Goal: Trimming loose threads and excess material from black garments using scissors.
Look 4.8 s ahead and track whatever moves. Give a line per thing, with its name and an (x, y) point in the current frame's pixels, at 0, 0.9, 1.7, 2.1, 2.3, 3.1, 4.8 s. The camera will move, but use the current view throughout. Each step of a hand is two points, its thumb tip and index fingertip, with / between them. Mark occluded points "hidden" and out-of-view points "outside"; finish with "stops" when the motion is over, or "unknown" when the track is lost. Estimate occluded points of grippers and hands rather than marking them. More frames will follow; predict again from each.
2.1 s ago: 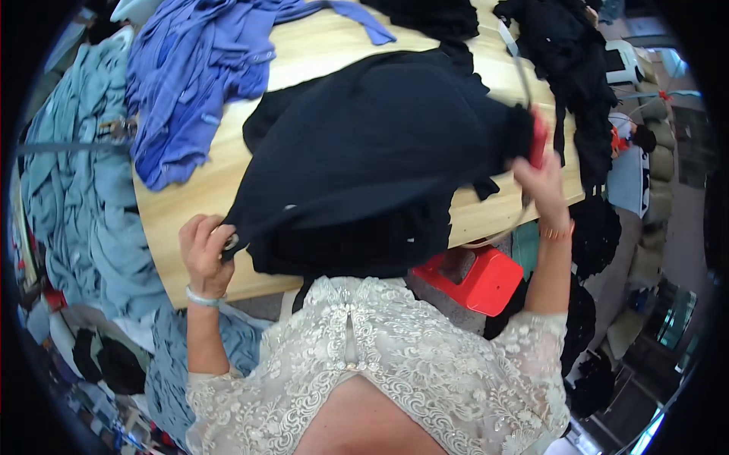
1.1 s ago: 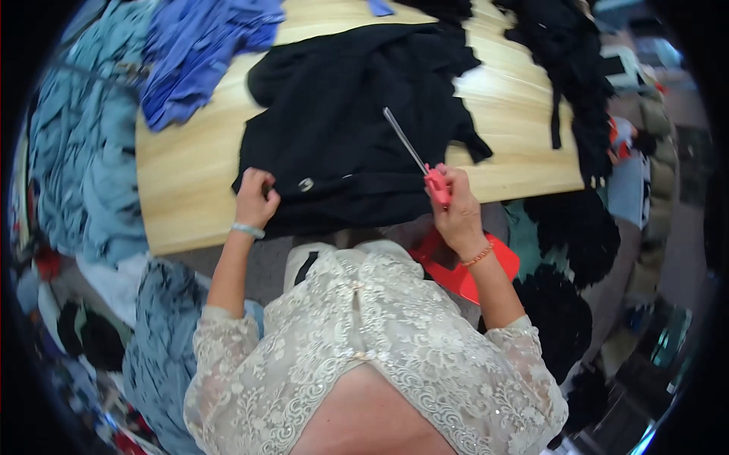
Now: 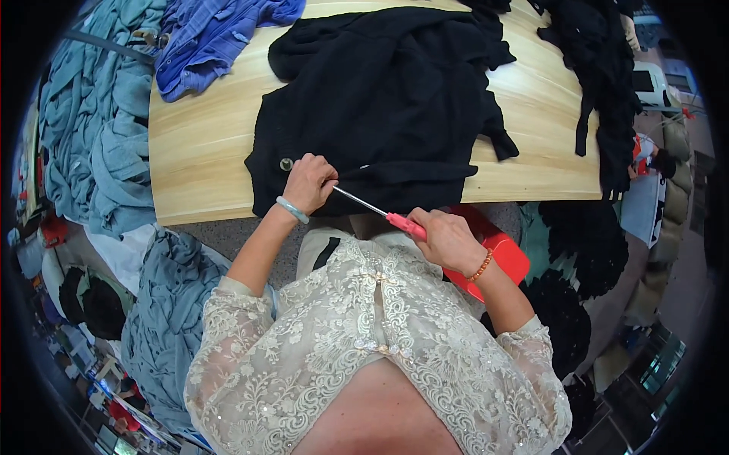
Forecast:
red-handled tool with long metal tip: (395, 220) (433, 239) (461, 244) (472, 245) (471, 245) (467, 44) (428, 34)
black buttoned cardigan: hidden hidden hidden hidden hidden (318, 34) (374, 7)
left hand: (334, 183)/(332, 178) (377, 194)/(381, 186) (426, 193)/(434, 184) (447, 194)/(461, 179) (452, 187)/(452, 185) (395, 95)/(400, 90) (311, 48)/(324, 21)
right hand: (417, 236)/(420, 225) (448, 255)/(450, 246) (464, 263)/(469, 260) (472, 263)/(478, 259) (472, 265)/(478, 263) (457, 62)/(467, 69) (419, 58)/(434, 54)

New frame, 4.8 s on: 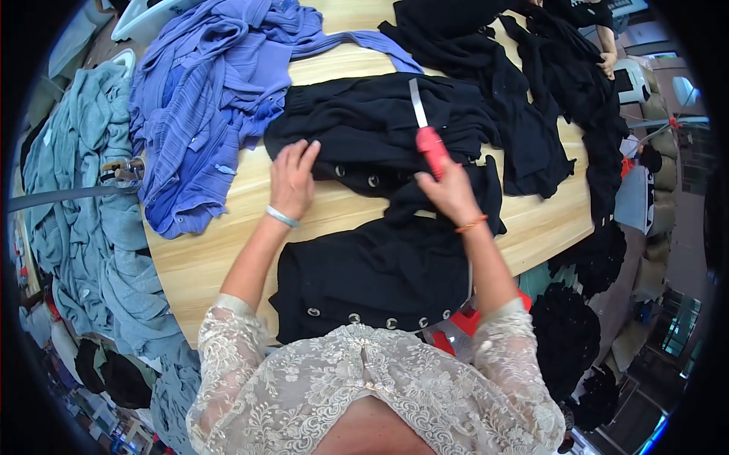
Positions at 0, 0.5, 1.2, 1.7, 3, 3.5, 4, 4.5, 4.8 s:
red-handled tool with long metal tip: (428, 141) (507, 58) (411, 86) (499, 87) (498, 284) (394, 303) (484, 291) (427, 298) (356, 300)
black buttoned cardigan: (370, 123) (372, 114) (363, 111) (370, 133) (371, 214) stops
left hand: (307, 173)/(316, 143) (276, 105)/(282, 104) (304, 119)/(322, 100) (235, 140)/(240, 128) (446, 281)/(454, 258) (440, 275)/(454, 256) (443, 277)/(450, 255) (358, 275)/(342, 256) (286, 258)/(291, 242)
right hand: (422, 174)/(436, 163) (491, 85)/(506, 82) (403, 126)/(420, 112) (499, 128)/(499, 117) (511, 296)/(512, 292) (423, 307)/(428, 296) (491, 307)/(498, 299) (441, 309)/(447, 300) (382, 308)/(388, 296)

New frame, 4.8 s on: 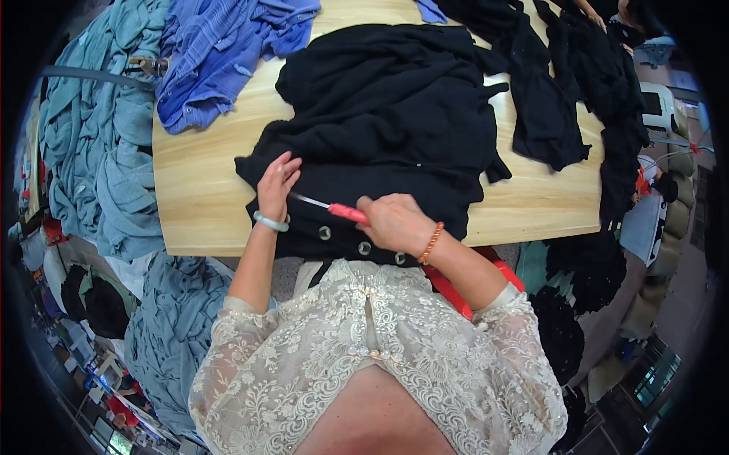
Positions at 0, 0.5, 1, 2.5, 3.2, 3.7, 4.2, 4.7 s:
red-handled tool with long metal tip: (341, 210) (464, 85) (452, 41) (446, 55) (511, 113) (453, 242) (353, 234) (413, 243)
black buttoned cardigan: (370, 142) (379, 140) (384, 134) (380, 143) (388, 124) (382, 149) (389, 154) (389, 154)
left hand: (282, 164)/(291, 153) (301, 75)/(287, 72) (357, 179)/(382, 149) (322, 254)/(327, 238) (272, 212)/(277, 197) (292, 212)/(288, 200) (291, 215)/(287, 206) (336, 212)/(333, 200)
right hand: (366, 225)/(375, 214) (448, 101)/(458, 122) (437, 61)/(452, 69) (453, 82)/(454, 74) (503, 147)/(510, 129) (468, 252)/(472, 234) (376, 247)/(381, 235) (425, 258)/(427, 246)

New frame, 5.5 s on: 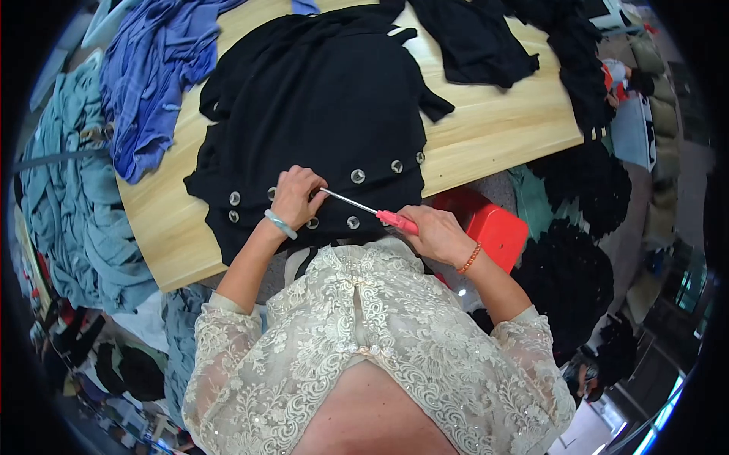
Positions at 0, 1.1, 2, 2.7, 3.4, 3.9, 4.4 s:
red-handled tool with long metal tip: (387, 217) (448, 222) (416, 83) (377, 134) (344, 24) (344, 3) outside
black buttoned cardigan: (220, 79) (220, 79) (220, 79) (220, 79) (276, 10) (207, 41) (209, 60)
left hand: (326, 194)/(326, 182) (403, 171)/(413, 150) (294, 165)/(297, 154) (274, 147)/(279, 129) outside (138, 57)/(142, 41) (111, 92)/(133, 57)
right hand: (405, 230)/(405, 217) (453, 240)/(456, 233) (398, 97)/(414, 106) (386, 152)/(399, 148) (321, 66)/(344, 39) (330, 38)/(346, 30) (369, 5)/outside

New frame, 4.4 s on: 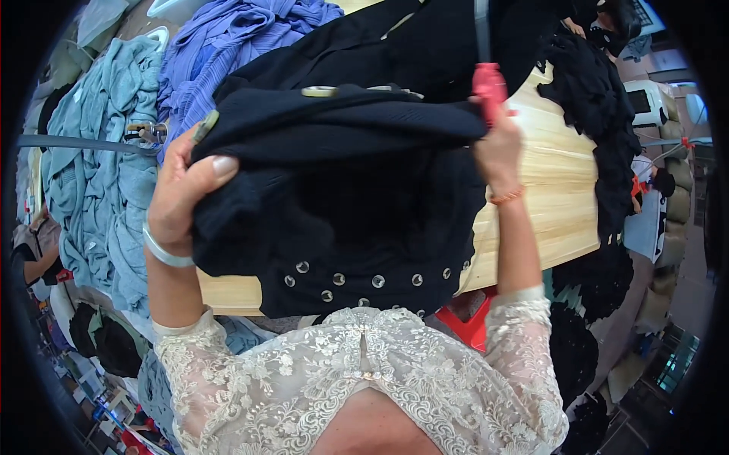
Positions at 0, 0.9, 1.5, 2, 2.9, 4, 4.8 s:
red-handled tool with long metal tip: (487, 84) (426, 154) (566, 201) (500, 233) (418, 302) (351, 310) (359, 121)
black buttoned cardigan: (336, 154) (359, 176) (381, 196) (367, 224) (367, 224) (367, 224) (351, 218)
left hand: (227, 168)/(251, 116) (279, 149)/(286, 132) (227, 247)/(235, 238) (273, 268)/(268, 256) (438, 276)/(451, 253) (275, 267)/(276, 253) (262, 168)/(250, 163)
right hand: (479, 125)/(480, 102) (428, 192)/(442, 168) (546, 231)/(542, 216) (505, 252)/(511, 254) (437, 315)/(442, 305) (378, 318)/(376, 306) (378, 136)/(378, 135)

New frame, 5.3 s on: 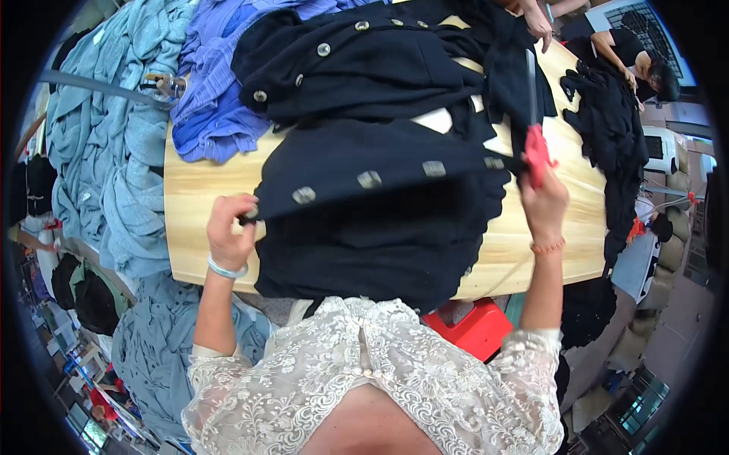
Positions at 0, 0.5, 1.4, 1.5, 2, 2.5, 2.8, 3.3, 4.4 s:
red-handled tool with long metal tip: (535, 146) (475, 279) (417, 296) (399, 301) (424, 305) (441, 307) (461, 311) (473, 313) (518, 239)
black buttoned cardigan: (376, 188) (380, 207) (383, 198) stops
left hand: (248, 216)/(250, 205) (309, 272)/(304, 260) (349, 262)/(347, 253) (343, 266)/(342, 262) (378, 263)/(379, 254) (403, 256)/(408, 253) (432, 261)/(436, 252) (450, 262)/(457, 251) (343, 123)/(342, 91)
right hand: (523, 173)/(526, 162) (483, 294)/(485, 276) (430, 311)/(436, 303) (417, 315)/(421, 305) (435, 322)/(442, 314) (448, 324)/(453, 319) (461, 325)/(464, 318) (472, 326)/(475, 321) (507, 248)/(510, 255)

